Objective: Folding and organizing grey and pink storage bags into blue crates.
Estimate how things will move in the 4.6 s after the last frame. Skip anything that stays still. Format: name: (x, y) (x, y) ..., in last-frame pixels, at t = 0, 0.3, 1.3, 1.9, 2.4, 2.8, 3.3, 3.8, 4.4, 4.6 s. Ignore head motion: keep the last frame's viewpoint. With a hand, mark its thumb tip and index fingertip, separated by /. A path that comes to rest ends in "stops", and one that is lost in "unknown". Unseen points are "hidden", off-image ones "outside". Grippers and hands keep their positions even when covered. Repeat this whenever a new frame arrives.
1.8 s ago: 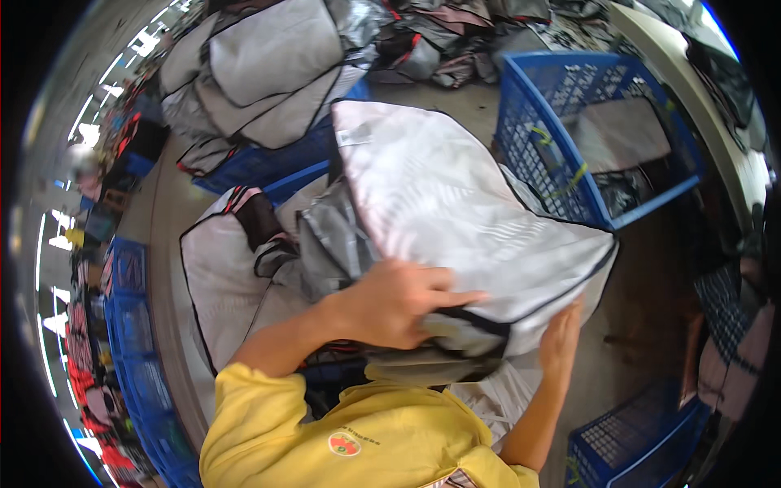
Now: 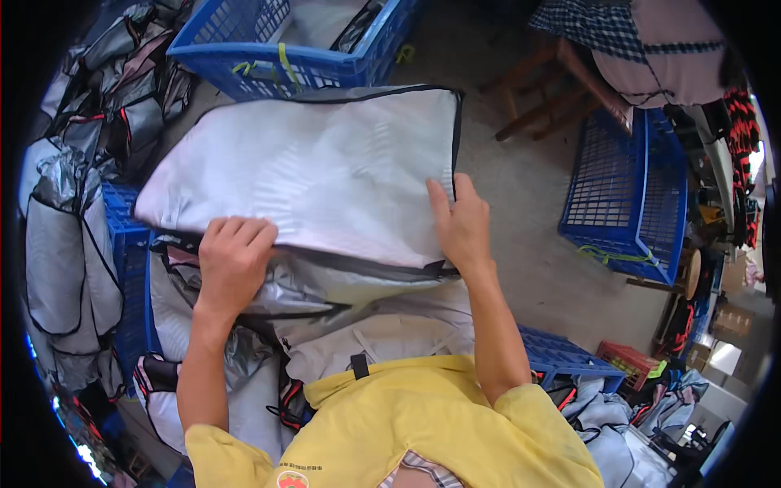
grey and pink fabric bag with black trim: (311, 189) (324, 231) (241, 275) (253, 265) (260, 260) (264, 261) (266, 260) (268, 262) (277, 244) (282, 248)
left hand: (273, 254)/(275, 231) (327, 361)/(306, 346) (253, 384)/(239, 379) (241, 369)/(228, 362) (237, 360)/(236, 360) (234, 359)/(232, 360) (231, 369)/(231, 368) (230, 376)/(230, 374) (239, 374)/(239, 371) (249, 373)/(249, 373)
right hand: (436, 183)/(448, 188) (444, 182)/(460, 175) (248, 343)/(229, 328) (231, 348)/(224, 341) (228, 354)/(219, 348) (231, 352)/(228, 347) (239, 347)/(232, 341) (235, 349)/(236, 346) (229, 338)/(239, 325) (282, 158)/(281, 138)

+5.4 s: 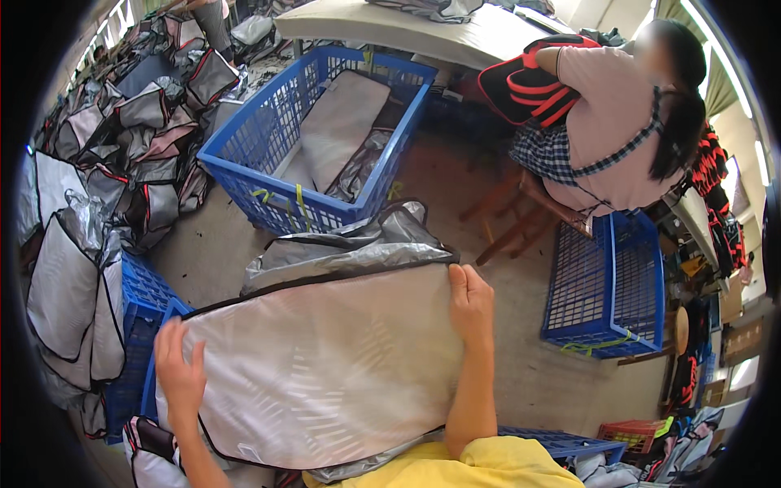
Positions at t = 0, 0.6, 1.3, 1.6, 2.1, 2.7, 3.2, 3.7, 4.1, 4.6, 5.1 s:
grey and pink fabric bag with black trim: (327, 348) (282, 337) (251, 322) (252, 331) (242, 337) (284, 314) (274, 324) (287, 319) (324, 310) (333, 320) (338, 312)
left hand: (199, 345)/(185, 335) (152, 343)/(124, 353) (236, 385)/(213, 381) (239, 386)/(216, 381) (236, 391)/(215, 383) (265, 355)/(256, 312) (282, 366)/(277, 348) (265, 348)/(260, 345) (247, 334)/(242, 328) (230, 344)/(229, 340) (263, 384)/(265, 385)
right hand: (454, 264)/(461, 286) (532, 268)/(513, 285) (347, 454)/(334, 459) unknown

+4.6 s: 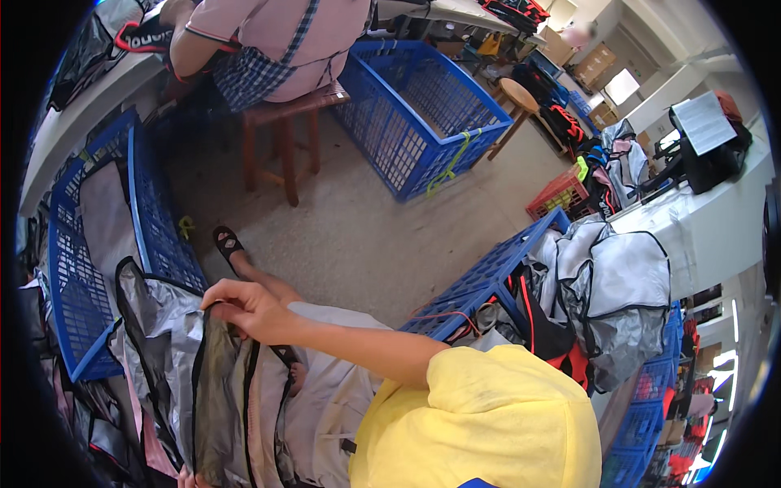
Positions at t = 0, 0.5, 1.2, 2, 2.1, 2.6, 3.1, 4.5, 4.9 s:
grey and pink fabric bag with black trim: (201, 384) (196, 375) (198, 407) (205, 444) (202, 440) (199, 440) (193, 417) (213, 428) (219, 442)
left hand: (194, 473)/(192, 471) (235, 475)/(236, 475) (260, 465)/(250, 462) (222, 485)/(225, 482) (225, 468)/(228, 473) outside (183, 437)/(173, 441) (269, 458)/(257, 473) (178, 427)/(171, 428)
right hand: (214, 317)/(205, 309) (260, 318)/(251, 309) (279, 296)/(270, 295) (262, 403)/(257, 401) (270, 404)/(265, 402) (279, 405)/(272, 403) (291, 413)/(283, 412) (285, 340)/(267, 343) (286, 319)/(267, 326)

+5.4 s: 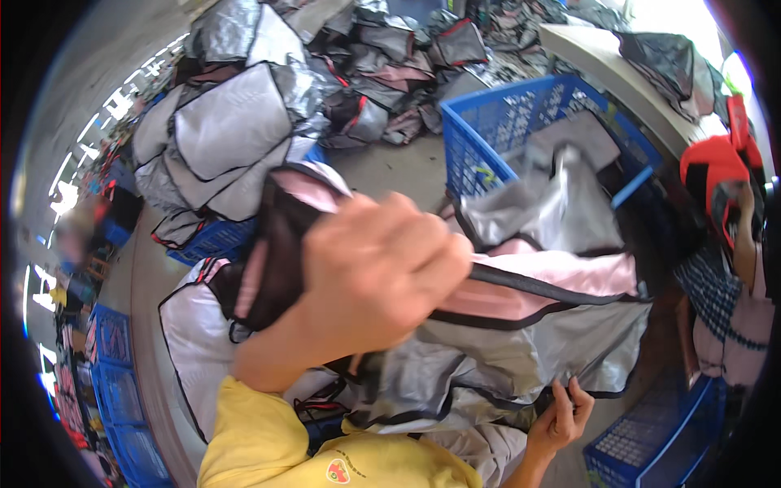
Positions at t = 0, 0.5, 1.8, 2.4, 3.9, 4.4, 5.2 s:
grey and pink fabric bag with black trim: (470, 299) (470, 290) (478, 272) (493, 280) (468, 280) (486, 286) (482, 298)
left hand: (435, 272)/(441, 252) (415, 361)/(428, 348) (436, 302)/(438, 295) (532, 295)/(509, 284) (414, 287)/(428, 302) (434, 258)/(427, 216) (462, 384)/(504, 375)
right hand: (560, 398)/(557, 383) (516, 393)/(515, 383) (558, 306)/(586, 290) (597, 317)/(585, 320) (553, 327)/(557, 309) (525, 355)/(528, 339) (534, 369)/(538, 367)

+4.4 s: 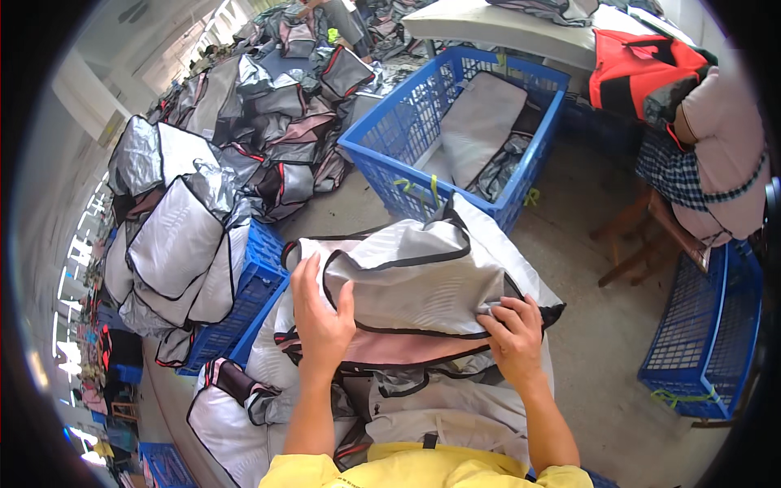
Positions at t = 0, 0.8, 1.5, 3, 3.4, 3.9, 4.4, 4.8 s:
grey and pink fabric bag with black trim: (415, 290) (427, 300) (398, 303) (433, 312) (421, 311) (427, 318) (401, 319) (393, 322)
small black thread snips on a red cord: hidden hidden hidden hidden outside outside (569, 361) (432, 300)
left hand: (356, 287)/(331, 256) (449, 383)/(483, 360) (478, 379)/(497, 351) (349, 239)/(354, 233) (360, 243)/(365, 230) (357, 243)/(363, 237) (386, 283)/(379, 281) (380, 288)/(376, 290)
right hand: (494, 334)/(487, 318) (508, 343)/(513, 339) (497, 284)/(500, 277) (504, 299)/(517, 298) outside outside (576, 348)/(576, 333) (426, 318)/(430, 306)

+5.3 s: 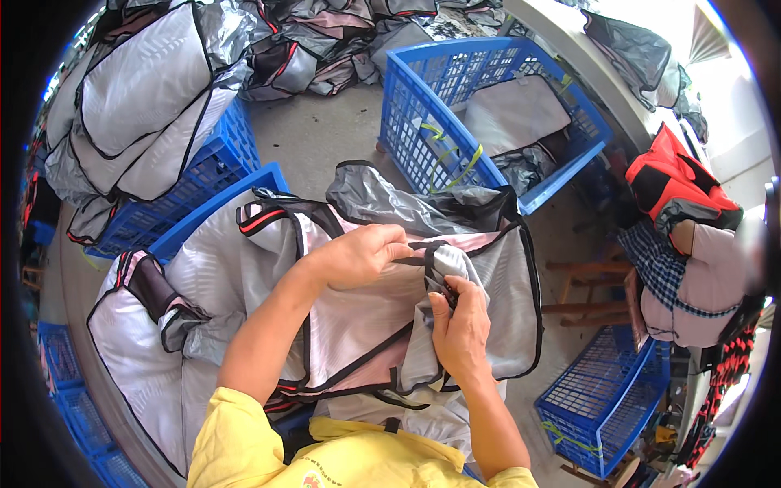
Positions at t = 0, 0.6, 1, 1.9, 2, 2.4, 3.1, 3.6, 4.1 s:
grey and pink fabric bag with black trim: (397, 287) (404, 286) (405, 288) (398, 286) (399, 286) (396, 286) (414, 295) (389, 282) (411, 305)
small black thread snips on a red cord: (444, 290) (437, 299) (440, 300) (433, 298) (428, 299) (426, 293) (593, 400) (503, 467) outside
left hand: (411, 251)/(403, 255) (400, 257)/(394, 264) (403, 260)/(398, 268) (404, 264)/(399, 271) (402, 266)/(397, 273) (404, 267)/(399, 272) (386, 273)/(383, 278) (313, 215)/(320, 208) (361, 279)/(370, 248)
right hand: (433, 293)/(451, 279) (420, 299)/(443, 286) (426, 302)/(447, 291) (418, 303)/(441, 293) (414, 300)/(436, 291) (415, 296)/(435, 288) (591, 393)/(599, 394) outside outside

